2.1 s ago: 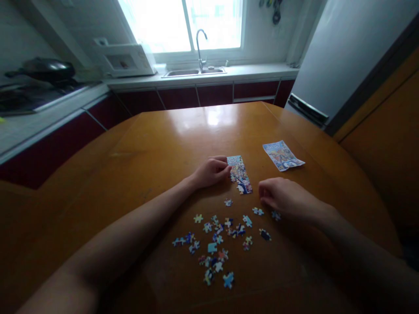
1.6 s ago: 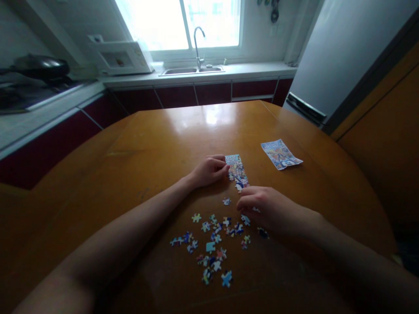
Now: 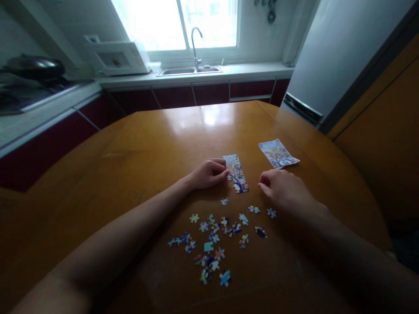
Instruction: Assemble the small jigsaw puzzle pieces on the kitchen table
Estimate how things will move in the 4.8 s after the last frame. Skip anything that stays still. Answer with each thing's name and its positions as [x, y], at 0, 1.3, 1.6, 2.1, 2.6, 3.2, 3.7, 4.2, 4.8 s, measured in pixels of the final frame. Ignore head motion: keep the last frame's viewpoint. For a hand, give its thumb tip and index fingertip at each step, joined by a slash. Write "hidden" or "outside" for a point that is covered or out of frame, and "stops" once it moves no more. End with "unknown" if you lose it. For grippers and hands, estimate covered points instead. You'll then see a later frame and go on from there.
small blue patterned puzzle piece: [172, 242] [172, 242] [172, 242] [172, 242] [172, 242] [213, 197] [238, 169] [236, 172] [233, 181]
left hand: [230, 174]/[218, 183] [230, 174]/[221, 183] [230, 174]/[221, 183] [230, 174]/[222, 183] [230, 171]/[223, 181] [228, 167]/[225, 177] [227, 163]/[228, 165] [234, 178]/[236, 175] [231, 185]/[234, 184]
right hand: [260, 185]/[261, 189] [255, 199]/[263, 206] [253, 199]/[261, 204] [252, 197]/[261, 204] [206, 229]/[206, 233] [175, 249]/[169, 250] [237, 169]/[240, 170] [237, 172]/[237, 173] [244, 168]/[242, 172]

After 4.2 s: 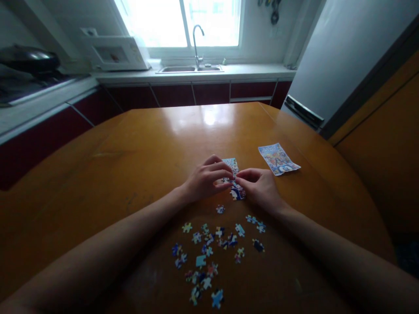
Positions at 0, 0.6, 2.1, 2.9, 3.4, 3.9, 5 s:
small blue patterned puzzle piece: [234, 178] [230, 187] stops
left hand: [232, 185]/[233, 182] [228, 192]/[232, 191] [227, 183]/[219, 190] stops
right hand: [235, 179]/[235, 179] [243, 174]/[240, 178] [238, 184]/[231, 189] [241, 185]/[229, 188] [242, 184]/[230, 186] [238, 186]/[230, 192] [239, 185]/[229, 191]

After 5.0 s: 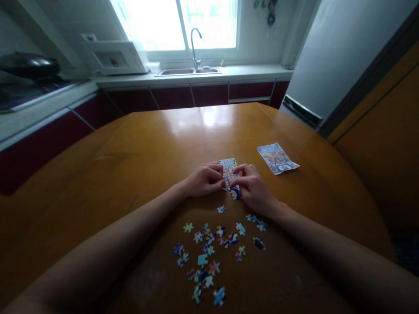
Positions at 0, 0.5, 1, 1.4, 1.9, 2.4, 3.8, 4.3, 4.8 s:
bright blue puzzle piece: [219, 295] [219, 295] [219, 295] [219, 295] [219, 295] [219, 295] [235, 179] [231, 185] [228, 192]
left hand: [227, 183]/[218, 191] [227, 185]/[217, 191] [227, 185]/[218, 191] [227, 183]/[217, 190] [226, 178]/[219, 186] [226, 176]/[217, 185] [232, 185]/[232, 178] [231, 190]/[229, 186] [229, 186]/[218, 194]
right hand: [239, 184]/[229, 190] [237, 185]/[229, 192] [237, 186]/[229, 192] [241, 186]/[229, 191] [238, 183]/[229, 182] [229, 203]/[220, 204] [234, 181]/[234, 177] [232, 187]/[232, 185] [229, 195]/[228, 194]

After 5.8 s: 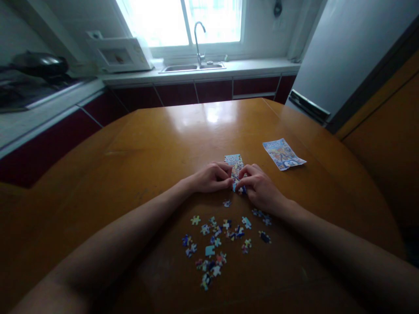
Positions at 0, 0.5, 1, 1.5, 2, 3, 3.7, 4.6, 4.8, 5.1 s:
dark navy puzzle piece: [264, 236] [264, 236] [264, 236] [264, 236] [264, 236] [264, 236] [262, 233] [234, 190] stops
left hand: [234, 183]/[227, 191] [235, 182]/[225, 190] [235, 181]/[222, 189] [236, 182]/[226, 190] [236, 182]/[225, 190] [235, 183]/[225, 191] [233, 176]/[221, 186] [233, 180]/[215, 186] [234, 180]/[218, 187] [235, 182]/[221, 190]
right hand: [246, 186]/[235, 194] [245, 185]/[236, 193] [246, 183]/[237, 191] [243, 187]/[236, 195] [247, 183]/[238, 189] [245, 188]/[235, 195] [269, 232]/[266, 236] [240, 191]/[235, 195] [236, 191]/[234, 194] [235, 191]/[233, 192]

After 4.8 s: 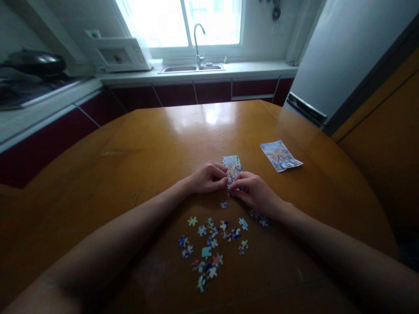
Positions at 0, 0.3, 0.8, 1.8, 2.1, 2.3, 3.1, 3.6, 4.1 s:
left hand: [232, 181]/[215, 188] [232, 184]/[219, 191] [233, 190]/[221, 197] [235, 190]/[228, 198] [234, 190]/[227, 197] [234, 187]/[222, 196] [234, 187]/[221, 195] [234, 189]/[227, 197] [234, 189]/[224, 197]
right hand: [233, 192]/[231, 195] [233, 192]/[230, 193] [242, 189]/[235, 197] stops

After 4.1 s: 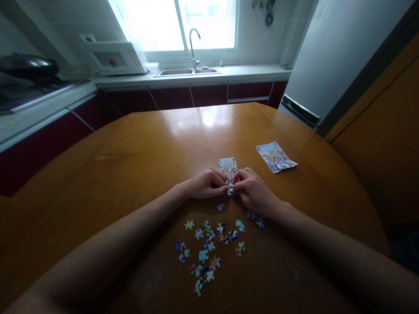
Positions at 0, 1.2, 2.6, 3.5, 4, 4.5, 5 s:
pale blue puzzle piece: [240, 225] [240, 225] [240, 225] [240, 225] [224, 177] [216, 161] [217, 162]
left hand: [230, 191]/[220, 200] [211, 154]/[208, 172] [214, 159]/[204, 172] [241, 225]/[240, 227] [231, 183]/[231, 186] [214, 158]/[216, 158] [214, 160]/[216, 162]
right hand: [238, 190]/[233, 199] [254, 168]/[247, 172] [250, 171]/[245, 173] [250, 171]/[245, 174] [249, 171]/[245, 174] [243, 165]/[236, 167] [230, 161]/[219, 159]

